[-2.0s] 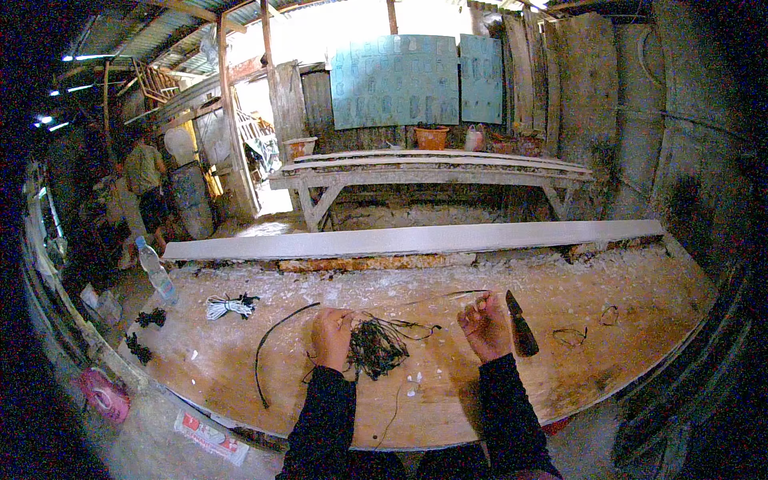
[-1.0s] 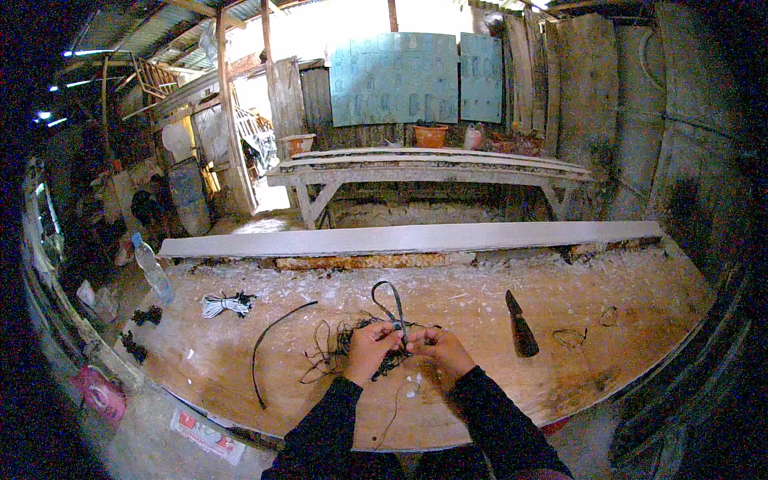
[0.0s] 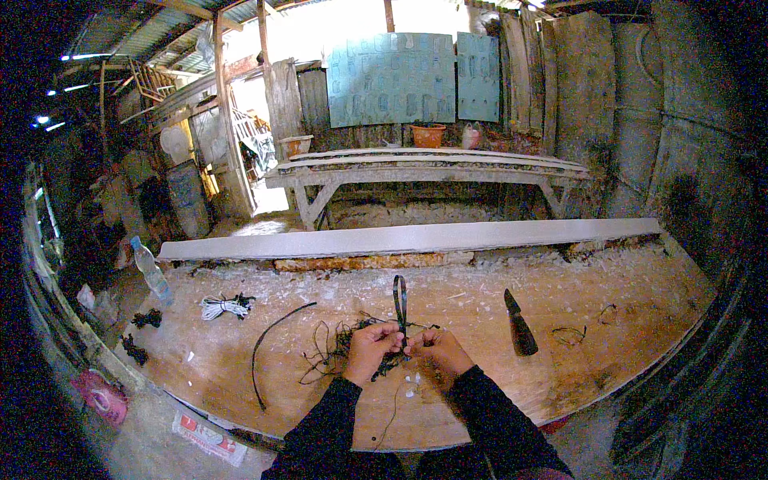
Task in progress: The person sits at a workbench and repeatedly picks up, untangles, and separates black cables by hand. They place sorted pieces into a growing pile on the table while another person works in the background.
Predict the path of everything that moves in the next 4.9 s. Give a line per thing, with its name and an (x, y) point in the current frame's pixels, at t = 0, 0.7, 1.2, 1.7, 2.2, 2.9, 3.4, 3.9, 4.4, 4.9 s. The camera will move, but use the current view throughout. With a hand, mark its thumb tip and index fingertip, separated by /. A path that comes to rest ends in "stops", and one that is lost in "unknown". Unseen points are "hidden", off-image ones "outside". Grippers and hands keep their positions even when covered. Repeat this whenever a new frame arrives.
flat black cable strip: (401, 308) (396, 311) (390, 308) (380, 307) (374, 312) (376, 307) (368, 325) (368, 316) stops
right hand: (408, 350)/(410, 349) (410, 349)/(416, 345) (410, 347)/(413, 344) (406, 352)/(403, 338) (416, 335)/(416, 334) (414, 334)/(411, 338) (409, 339)/(406, 347) (412, 337)/(409, 336) (412, 344)/(408, 331) (415, 338)/(412, 336)

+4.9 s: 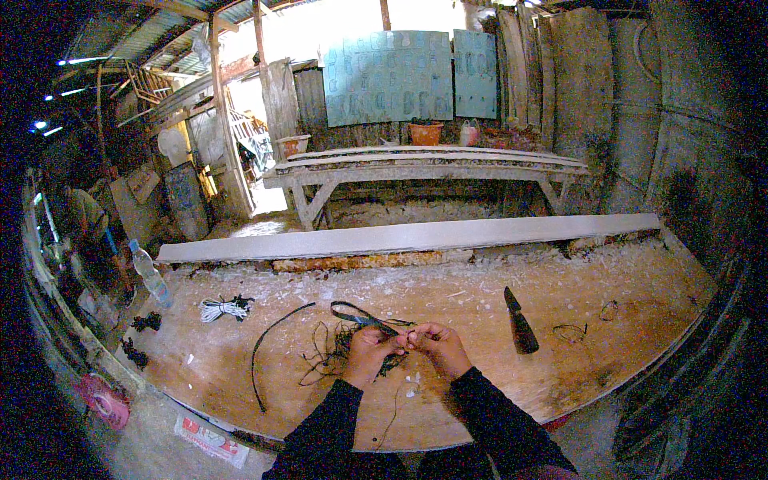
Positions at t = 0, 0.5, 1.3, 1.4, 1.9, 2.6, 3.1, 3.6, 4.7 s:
flat black cable strip: (365, 318) (379, 303) (418, 325) (420, 325) (402, 338) (404, 339) (409, 346) (411, 346) (405, 344)
left hand: (402, 338)/(404, 335) (400, 338)/(404, 337) (398, 338)/(393, 321) (400, 337)/(393, 320) (403, 339)/(394, 321) (400, 341)/(398, 330) (405, 342)/(406, 331) (408, 344)/(403, 331) (399, 337)/(393, 327)

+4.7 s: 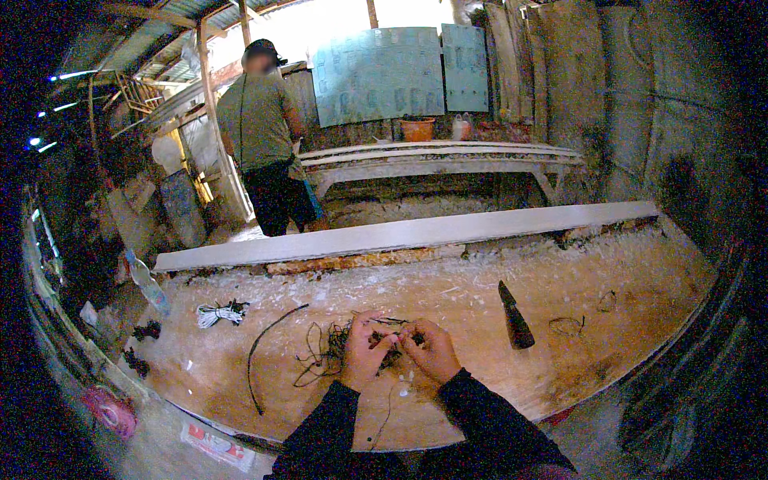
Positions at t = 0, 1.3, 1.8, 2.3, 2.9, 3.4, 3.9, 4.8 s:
flat black cable strip: (397, 342) (395, 342) (397, 351) (399, 356) stops
left hand: (391, 336)/(384, 326) (398, 338)/(398, 329) (402, 339)/(401, 332) (396, 340)/(394, 339) (394, 337)/(392, 335) (395, 340)/(395, 339) (395, 338)/(395, 338) (396, 336)/(400, 336)

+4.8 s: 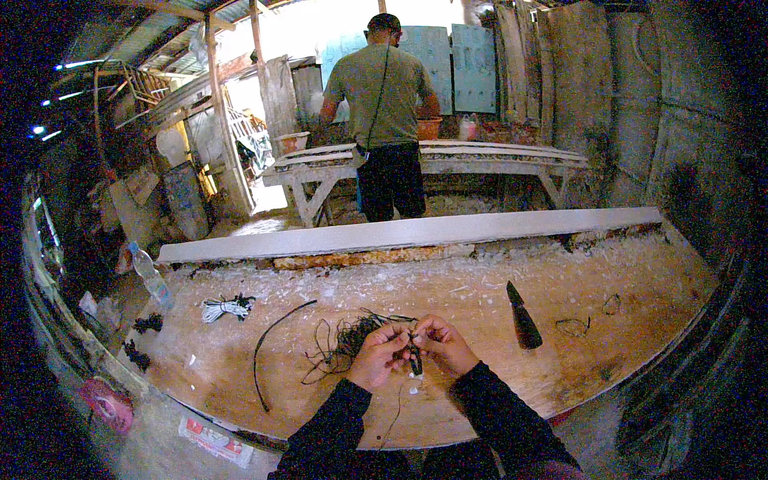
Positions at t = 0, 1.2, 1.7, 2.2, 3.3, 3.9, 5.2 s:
flat black cable strip: (415, 354) (416, 361) (417, 364) (417, 366) (414, 368) (430, 363) (419, 345)
left hand: (407, 335)/(411, 335) (412, 336)/(416, 331) (412, 341)/(416, 334) (408, 336)/(414, 330) (399, 332)/(398, 333) (415, 346)/(415, 338) (425, 351)/(416, 320)
right hand: (416, 338)/(419, 335) (418, 337)/(425, 333) (418, 341)/(426, 337) (420, 343)/(428, 338) (416, 349)/(423, 339) (417, 344)/(425, 334) (417, 334)/(421, 315)

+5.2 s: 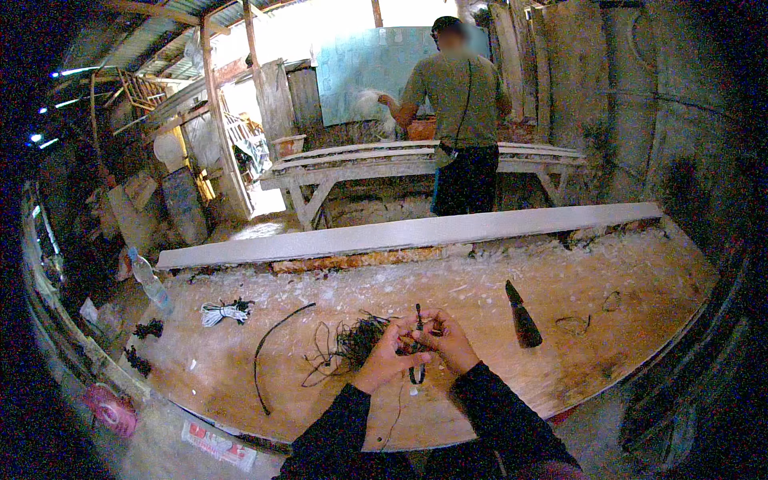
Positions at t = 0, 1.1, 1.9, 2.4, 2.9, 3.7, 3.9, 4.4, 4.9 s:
flat black cable strip: (418, 346) (403, 323) (408, 322) (385, 334) (402, 326) (407, 323) (393, 325) (390, 339) (430, 341)
left hand: (424, 352)/(415, 321) (390, 326)/(381, 313) (387, 327)/(379, 325) (365, 320)/(359, 312) (396, 333)/(378, 308) (384, 330)/(375, 326) (369, 321)/(360, 321) (373, 325)/(374, 323) (419, 366)/(418, 365)
right hand: (416, 335)/(420, 316) (425, 325)/(424, 310) (437, 316)/(438, 311) (415, 357)/(405, 355) (421, 343)/(426, 337) (432, 318)/(433, 315) (423, 331)/(420, 333) (414, 361)/(412, 359) (441, 311)/(443, 314)

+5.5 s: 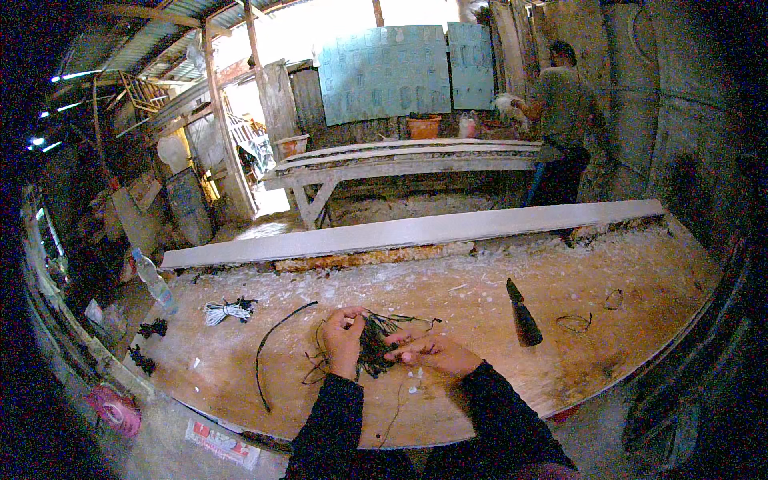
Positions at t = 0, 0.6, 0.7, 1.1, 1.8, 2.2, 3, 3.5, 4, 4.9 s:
flat black cable strip: (376, 335) (418, 338) (427, 340) (408, 321) (384, 340) (432, 340) (393, 323) (380, 341) (417, 331) (392, 323)
left hand: (362, 315)/(361, 312) (408, 349)/(407, 344) (417, 363)/(417, 358) (391, 326)/(384, 327) (372, 321)/(372, 317) (421, 361)/(421, 357) (371, 316)/(369, 316) (365, 319)/(365, 317) (408, 339)/(406, 335) (366, 318)/(366, 318)
right hand: (406, 360)/(395, 355) (424, 330)/(426, 325) (431, 322)/(431, 316) (434, 315)/(432, 309) (408, 364)/(399, 356) (434, 320)/(443, 323) (422, 337)/(417, 330) (396, 374)/(388, 365) (424, 326)/(430, 326) (420, 332)/(418, 329)

